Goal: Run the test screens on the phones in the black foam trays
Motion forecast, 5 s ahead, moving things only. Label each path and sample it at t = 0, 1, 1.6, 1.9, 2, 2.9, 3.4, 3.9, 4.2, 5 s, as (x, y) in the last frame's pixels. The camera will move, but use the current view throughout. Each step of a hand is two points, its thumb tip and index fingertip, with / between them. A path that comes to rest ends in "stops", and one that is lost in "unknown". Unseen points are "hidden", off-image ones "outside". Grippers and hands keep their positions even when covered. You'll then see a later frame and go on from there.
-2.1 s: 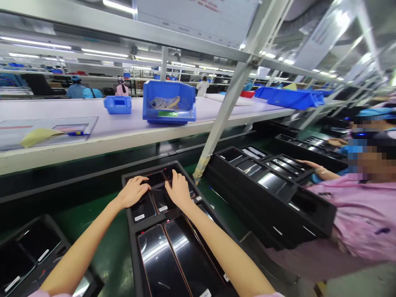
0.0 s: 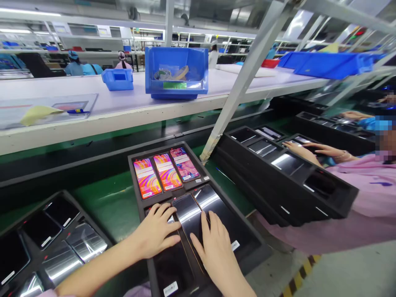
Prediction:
left hand: (180, 239)/(179, 229) (176, 234)/(179, 230) (174, 232)/(180, 229) (176, 233)/(180, 228) (175, 233)/(180, 228) (176, 235)/(179, 228) (176, 234)/(179, 228) stops
right hand: (193, 232)/(201, 213) (187, 229)/(196, 207) (211, 216)/(220, 201) (210, 218)/(219, 199) (210, 219)/(219, 198) (209, 216)/(218, 193) (207, 215)/(217, 190) stops

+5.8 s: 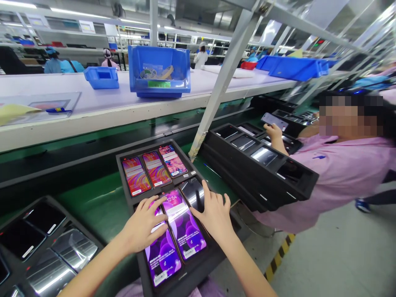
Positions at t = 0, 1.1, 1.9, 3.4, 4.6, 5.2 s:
left hand: (165, 225)/(168, 222) (130, 168)/(135, 169) (129, 195)/(130, 186) (135, 196)/(119, 182) (144, 249)/(137, 226) (143, 247)/(135, 227)
right hand: (194, 204)/(203, 182) (161, 165)/(158, 169) (207, 206)/(200, 212) (180, 167)/(173, 173) (216, 202)/(206, 199) (218, 201)/(207, 199)

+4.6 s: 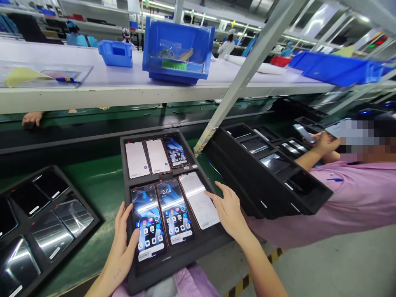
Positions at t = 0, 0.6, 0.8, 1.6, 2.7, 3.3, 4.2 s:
left hand: (134, 226)/(131, 205) (134, 225)/(129, 205) (134, 225)/(129, 205) (134, 224)/(130, 206) (134, 224)/(129, 206) (136, 223)/(129, 204) (135, 218)/(127, 196)
right hand: (213, 197)/(203, 193) (215, 197)/(204, 193) (213, 198)/(202, 197) (211, 199)/(202, 193) (209, 213)/(207, 183) (211, 214)/(198, 218) (188, 223)/(176, 215)

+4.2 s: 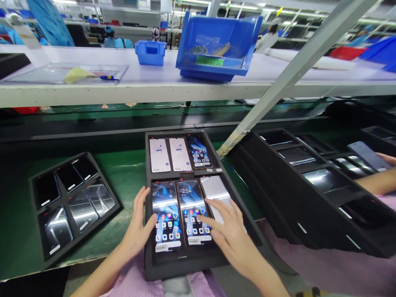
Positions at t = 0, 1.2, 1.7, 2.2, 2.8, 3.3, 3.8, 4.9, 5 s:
left hand: (155, 210)/(149, 188) (167, 168)/(169, 163) (167, 223)/(179, 217) (172, 249)/(180, 238) (166, 235)/(180, 222) (153, 160)/(160, 164) (152, 163)/(157, 163) stops
right hand: (208, 227)/(196, 216) (195, 161)/(189, 163) (219, 166)/(209, 165) (222, 230)/(205, 228) (254, 212)/(236, 209) (213, 156)/(206, 160) (174, 158)/(167, 165) stops

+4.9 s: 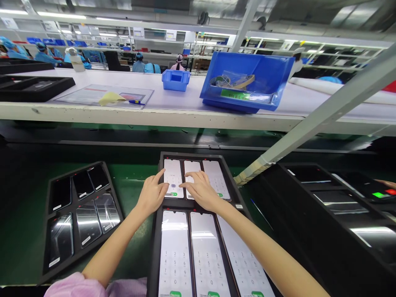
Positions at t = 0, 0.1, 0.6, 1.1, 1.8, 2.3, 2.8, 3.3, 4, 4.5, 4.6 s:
left hand: (166, 184)/(169, 187) (166, 184)/(169, 185) (165, 186)/(168, 189) (167, 186)/(171, 187) (189, 194)/(191, 189) (190, 196)/(190, 194) (190, 193)/(190, 189) (190, 194)/(191, 193) (196, 190)/(195, 192) (192, 187)/(189, 195) (191, 187)/(188, 195)
right hand: (187, 183)/(178, 188) (188, 184)/(178, 191) (191, 182)/(182, 187) (219, 186)/(206, 188) (212, 190)/(202, 195) (212, 190)/(202, 193) (206, 190)/(196, 188) (211, 190)/(201, 194) (239, 190)/(224, 190) (208, 177)/(201, 178) (208, 177)/(201, 178)

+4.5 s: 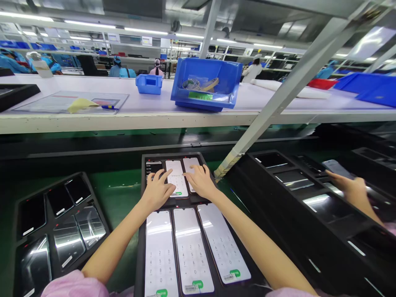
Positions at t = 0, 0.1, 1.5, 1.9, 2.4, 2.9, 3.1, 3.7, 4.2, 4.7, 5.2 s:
left hand: (173, 186)/(172, 193) (172, 186)/(171, 194) (193, 187)/(192, 187) (193, 186)/(194, 183) (192, 186)/(191, 183) (192, 187)/(192, 181) (193, 187)/(193, 182) (194, 189)/(193, 187) (143, 242)/(139, 216) (148, 275)/(139, 227) (151, 274)/(141, 226)
right hand: (188, 174)/(183, 176) (188, 174)/(183, 176) (213, 183)/(205, 184) (212, 184)/(204, 186) (209, 184)/(203, 184) (212, 181)/(204, 182) (212, 183)/(205, 186) (213, 182)/(205, 184) (204, 278)/(186, 269) (181, 289)/(167, 280) (181, 289)/(167, 283)

